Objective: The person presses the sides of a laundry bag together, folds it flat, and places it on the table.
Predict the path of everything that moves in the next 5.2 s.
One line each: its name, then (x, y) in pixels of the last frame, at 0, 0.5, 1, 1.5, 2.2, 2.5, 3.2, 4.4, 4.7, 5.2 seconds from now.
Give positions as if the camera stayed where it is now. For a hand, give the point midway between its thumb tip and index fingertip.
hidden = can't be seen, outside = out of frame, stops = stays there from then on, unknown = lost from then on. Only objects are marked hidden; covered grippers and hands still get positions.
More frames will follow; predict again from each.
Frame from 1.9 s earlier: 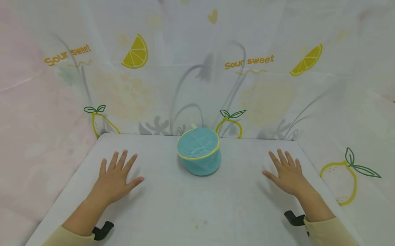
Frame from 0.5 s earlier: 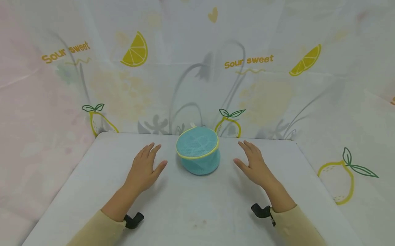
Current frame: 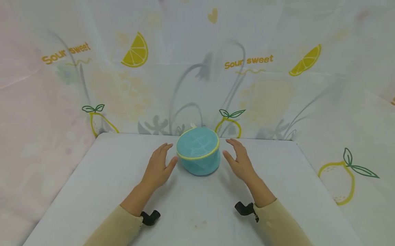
left hand: (171, 151) (176, 146) (179, 144) unknown
right hand: (222, 146) (212, 141) (208, 138) (207, 138) (208, 142) (209, 143) (209, 145) (208, 149) stops

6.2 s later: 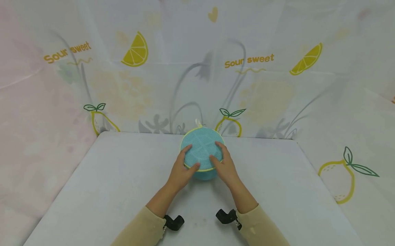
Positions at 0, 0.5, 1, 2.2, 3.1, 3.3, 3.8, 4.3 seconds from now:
left hand: (192, 154) (193, 155) (193, 154) (190, 154) (189, 153) (188, 152) (187, 150) (185, 150)

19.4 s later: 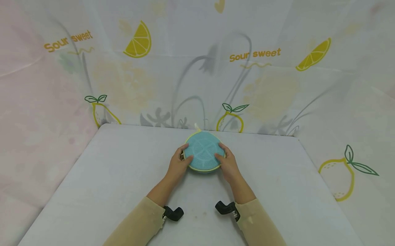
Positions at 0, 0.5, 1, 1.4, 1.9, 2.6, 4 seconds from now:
left hand: (187, 150) (187, 151) (189, 152) (192, 154) (194, 154) (195, 155) (195, 157)
right hand: (214, 149) (214, 149) (212, 149) (211, 150) (209, 153) (209, 155) (209, 157)

